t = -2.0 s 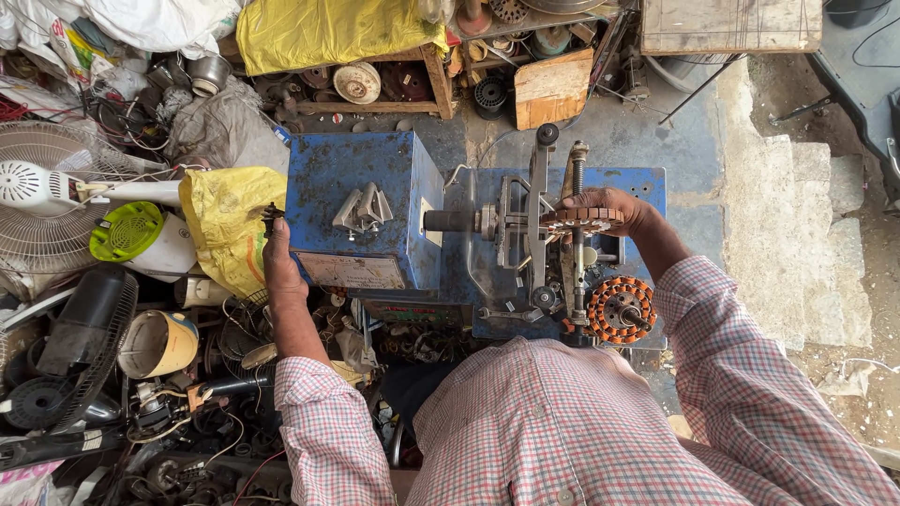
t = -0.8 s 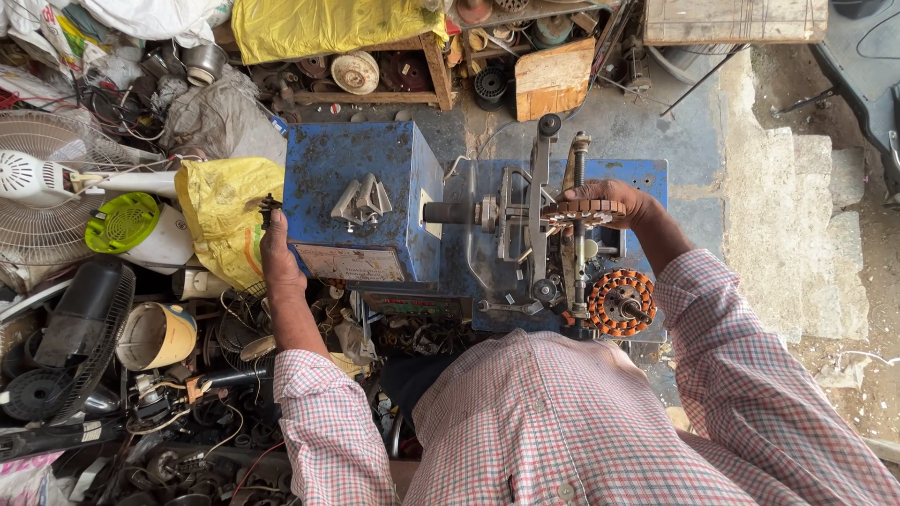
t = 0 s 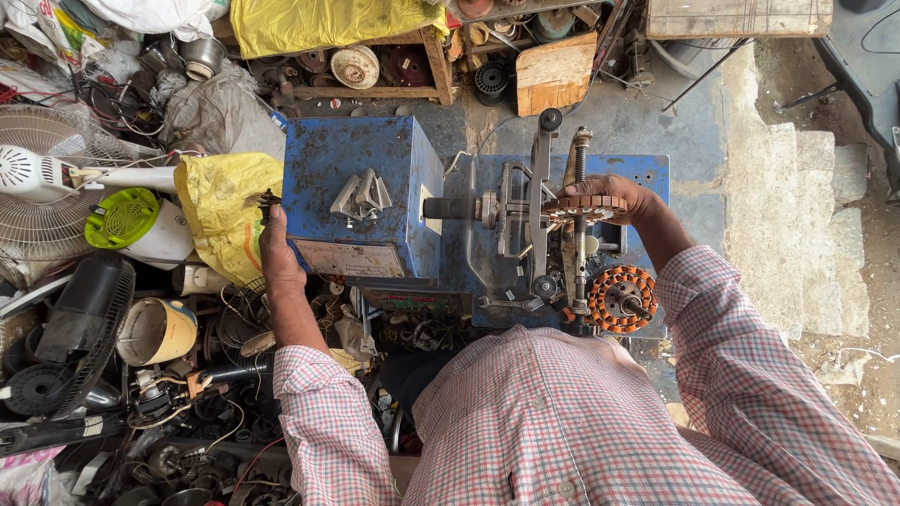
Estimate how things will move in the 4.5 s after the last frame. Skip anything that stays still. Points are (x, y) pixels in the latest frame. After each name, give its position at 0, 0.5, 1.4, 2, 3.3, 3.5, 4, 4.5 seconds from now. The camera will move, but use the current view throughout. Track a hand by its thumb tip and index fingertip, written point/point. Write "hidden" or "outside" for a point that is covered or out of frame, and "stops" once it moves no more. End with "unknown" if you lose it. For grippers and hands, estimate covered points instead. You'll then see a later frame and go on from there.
right hand: (572, 189)/(556, 200) (571, 188)/(561, 202) (572, 190)/(556, 203) (570, 191)/(555, 205) (572, 189)/(560, 198) (572, 188)/(561, 201) (573, 183)/(556, 203) (567, 225)/(612, 180)

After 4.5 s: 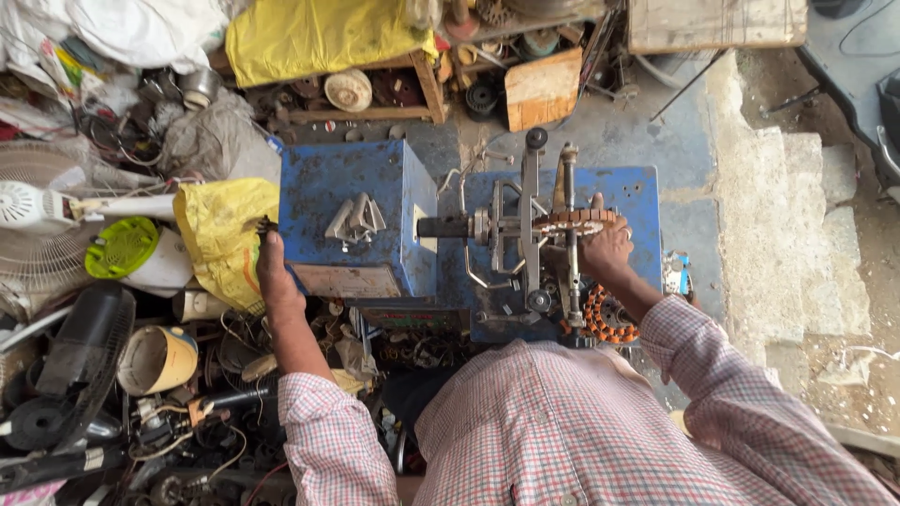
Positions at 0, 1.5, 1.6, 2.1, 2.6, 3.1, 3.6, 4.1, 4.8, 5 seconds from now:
slotted ceiling fan stator on a shaft: (574, 222) (591, 236) (593, 236) (596, 232) (595, 235) (591, 235) (599, 224) stops
left hand: (272, 237)/(273, 223) (552, 206)/(555, 184) (549, 228)/(547, 215) (553, 230)/(556, 231) (558, 221)/(558, 221) (559, 225)/(558, 220) (559, 219)/(561, 215) (559, 223)/(559, 221) (562, 218)/(562, 218) (565, 216)/(563, 215)
right hand: (560, 239)/(602, 194) (560, 252)/(566, 243) (565, 244)/(571, 237) (577, 245)/(574, 229) (575, 247)/(573, 232) (570, 244)/(570, 230) (582, 237)/(583, 217) stops

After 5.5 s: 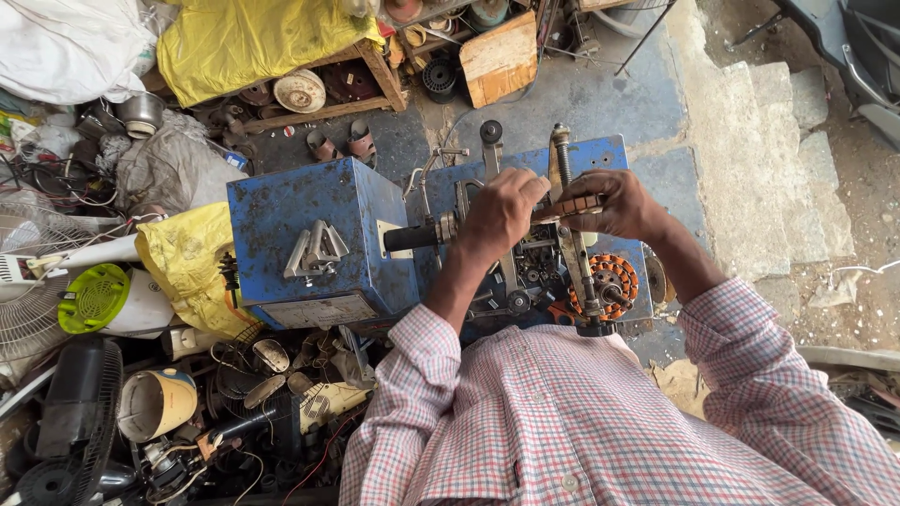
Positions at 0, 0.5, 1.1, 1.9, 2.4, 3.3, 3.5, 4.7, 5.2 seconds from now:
left hand: (537, 190)/(541, 183) (547, 198)/(546, 193) (545, 207)/(544, 202) (548, 201)/(544, 197) (544, 210)/(543, 204) (552, 202)/(547, 197) (548, 210)/(543, 207) (568, 170)/(558, 186) (528, 181)/(514, 193)

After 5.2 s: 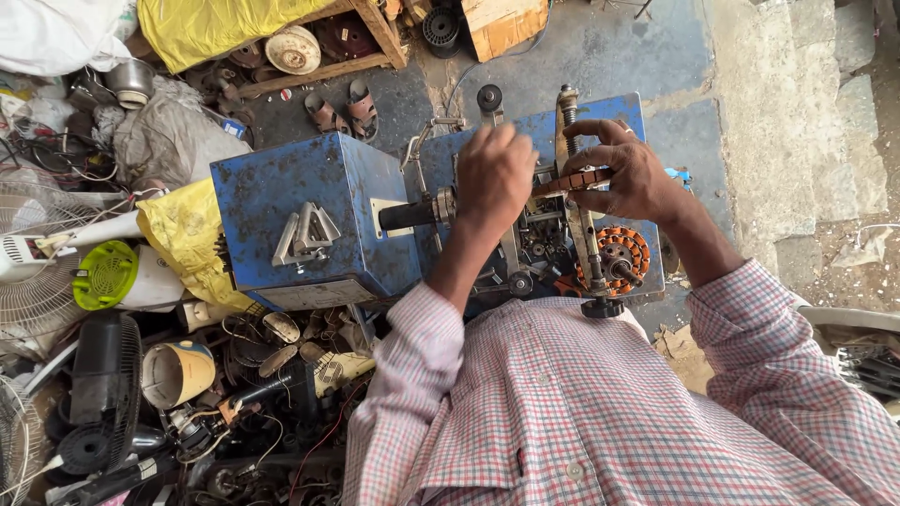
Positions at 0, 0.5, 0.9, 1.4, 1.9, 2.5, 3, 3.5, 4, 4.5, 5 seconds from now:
slotted ceiling fan stator on a shaft: (577, 180) (582, 177) (579, 180) (587, 175) (593, 172) (586, 182) (577, 178) (571, 179) (577, 181) (570, 174) (575, 183)
left hand: (535, 152)/(520, 165) (556, 208)/(550, 221) (568, 239)/(565, 245) (573, 157)/(565, 155) (583, 124)/(564, 125) (486, 199)/(483, 184) (494, 202)/(499, 189) (502, 203)/(507, 184) (485, 231)/(471, 198) (264, 248)/(232, 244) (290, 300)/(280, 299)
right hand: (574, 200)/(569, 172) (577, 199)/(569, 171) (577, 199)/(569, 169) (577, 199)/(582, 187) (646, 153)/(610, 159) (632, 176)/(596, 171) (621, 171)/(599, 162) (596, 178)/(584, 167) (632, 136)/(580, 160) (553, 150)/(538, 173) (550, 158)/(541, 179)

